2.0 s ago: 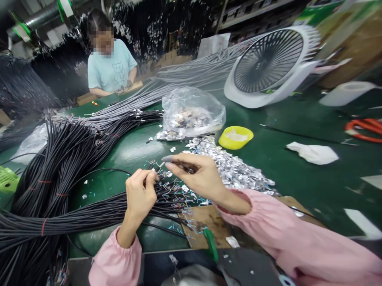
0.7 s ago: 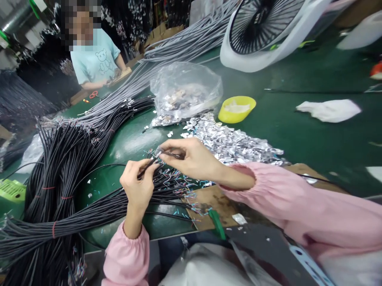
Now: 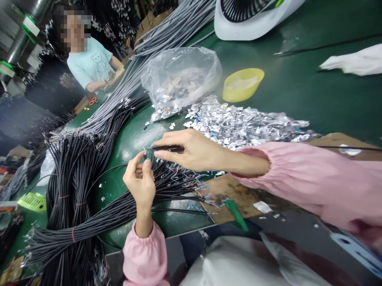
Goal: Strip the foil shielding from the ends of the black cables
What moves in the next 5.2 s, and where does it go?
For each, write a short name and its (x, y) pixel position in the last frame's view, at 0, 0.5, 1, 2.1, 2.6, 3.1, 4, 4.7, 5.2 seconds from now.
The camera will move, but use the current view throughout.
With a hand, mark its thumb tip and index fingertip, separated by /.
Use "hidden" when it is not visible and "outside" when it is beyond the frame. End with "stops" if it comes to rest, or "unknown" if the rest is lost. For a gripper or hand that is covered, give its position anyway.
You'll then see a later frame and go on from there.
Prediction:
small dark snips: (169, 149) (171, 148) (171, 148) (170, 150) hidden hidden (171, 157) (174, 150) (174, 157)
single black cable: (109, 170) (110, 169) (109, 169) (102, 176) (105, 186) (102, 184) (100, 182) (105, 177) (105, 176)
left hand: (147, 158)/(145, 153) (149, 158)/(148, 154) (150, 158)/(153, 158) (151, 162)/(156, 165) (164, 171)/(168, 175) (147, 167)/(158, 169) (155, 166)/(163, 170) (154, 162)/(159, 165) (158, 165)/(167, 176)

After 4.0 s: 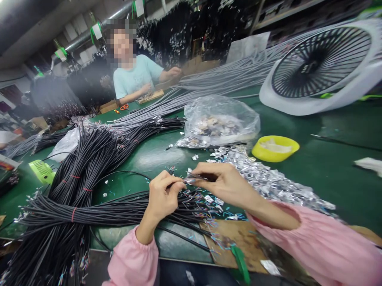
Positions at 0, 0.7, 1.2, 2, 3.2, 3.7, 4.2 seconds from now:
small dark snips: (204, 177) (206, 173) (204, 179) (201, 176) (190, 184) (188, 185) (188, 186)
single black cable: (124, 172) (129, 170) (130, 169) (130, 169) (128, 180) (132, 179) (129, 184)
left hand: (180, 180)/(185, 187) (178, 177)/(182, 181) (183, 181)/(186, 194) (183, 180)/(188, 186) (182, 236)/(177, 224) unknown
right hand: (182, 175)/(190, 181) (189, 173)/(183, 170) (198, 179)/(180, 174) (195, 177)/(185, 175) (193, 185)/(180, 186) (197, 190)/(183, 192) (193, 189)/(180, 189)

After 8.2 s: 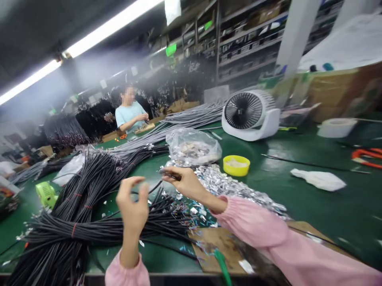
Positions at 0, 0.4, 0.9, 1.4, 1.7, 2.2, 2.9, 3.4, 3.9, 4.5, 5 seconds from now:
small dark snips: (173, 175) (176, 184) (180, 182) (182, 179) (182, 194) (180, 189) (181, 190) (181, 189) (182, 189) (179, 183) (182, 173)
left hand: (148, 184)/(143, 176) (163, 186)/(167, 188) (167, 190)/(169, 195) (161, 189)/(163, 195) (162, 190)/(166, 195) (155, 188)/(159, 190) (156, 187)/(161, 195) (158, 187)/(161, 190) (156, 190)/(164, 198) (163, 190)/(169, 198) (167, 190)/(169, 197)
right hand: (162, 176)/(157, 173) (171, 184)/(162, 179) (169, 182)/(164, 178) (168, 181)/(166, 182) (173, 190)/(164, 188) (168, 185)/(164, 185) (168, 188)/(163, 192) (169, 185)/(164, 189) (169, 185)/(167, 189) (166, 184)/(174, 186) (176, 174)/(178, 176)

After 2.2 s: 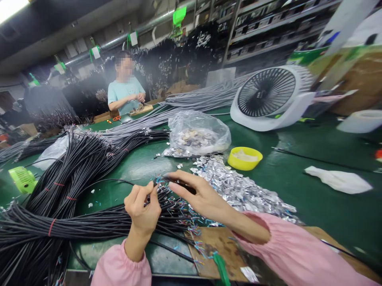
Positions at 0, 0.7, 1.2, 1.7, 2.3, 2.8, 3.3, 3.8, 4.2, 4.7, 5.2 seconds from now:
small dark snips: (184, 187) (185, 188) (186, 187) (186, 187) (182, 179) (186, 166) (179, 173) (183, 171) (176, 176) (177, 177) (178, 169)
left hand: (151, 184)/(155, 187) (153, 184)/(158, 193) (156, 184)/(158, 187) (152, 185)/(160, 195) (161, 185)/(167, 194) (166, 185)/(166, 193) (162, 184)/(167, 191) (161, 185)/(166, 195) (160, 184)/(166, 195) (161, 183)/(167, 195) (164, 183)/(166, 189)
right hand: (169, 182)/(162, 180) (168, 186)/(160, 189) (170, 182)/(162, 185) (170, 182)/(166, 184) (166, 180)/(175, 182) (178, 167)/(181, 170) (164, 180)/(171, 180) (164, 181)/(173, 179) (164, 179)/(170, 182) (169, 179)/(173, 183) (168, 177)/(172, 179)

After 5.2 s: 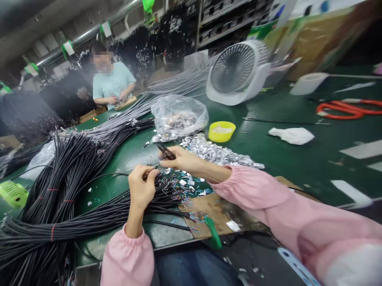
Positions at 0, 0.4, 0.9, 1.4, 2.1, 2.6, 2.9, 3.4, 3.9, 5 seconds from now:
small dark snips: (166, 152) (172, 154) (175, 159) (174, 159) (170, 173) (171, 173) (170, 174) (170, 173) (168, 169) (166, 164)
single black cable: (109, 174) (111, 171) (114, 169) (112, 171) (104, 181) (105, 181) (104, 182) stops
right hand: (158, 161)/(162, 162) (162, 156)/(162, 159) (162, 160)/(165, 166) (163, 160)/(163, 165) (163, 177)/(165, 182) (163, 177)/(165, 182) (163, 178)/(165, 182) (161, 176)/(166, 182) (161, 173)/(170, 179) (158, 164)/(167, 172)

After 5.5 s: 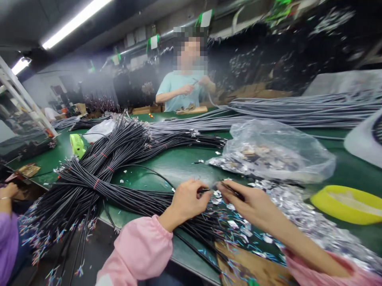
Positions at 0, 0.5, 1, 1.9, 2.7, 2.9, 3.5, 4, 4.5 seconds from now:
small dark snips: (232, 191) (243, 190) (242, 191) (243, 190) (243, 193) (245, 187) (243, 195) stops
single black cable: (143, 167) (157, 163) (156, 164) (158, 163) (160, 163) (158, 163) stops
left hand: (209, 192)/(209, 190) (210, 185)/(211, 181) (208, 185)/(213, 185) (211, 186)/(214, 183) (209, 186)/(215, 185) (206, 184)/(208, 181) (206, 184)/(205, 181) (207, 185)/(207, 184) (207, 185)/(211, 185)
right hand: (214, 183)/(222, 198) (224, 180)/(221, 188) (226, 184)/(222, 190) (224, 186)/(215, 178) (225, 187)/(219, 188) (227, 181)/(218, 173) (224, 186)/(210, 183) (224, 187)/(209, 185) (221, 186)/(209, 187)

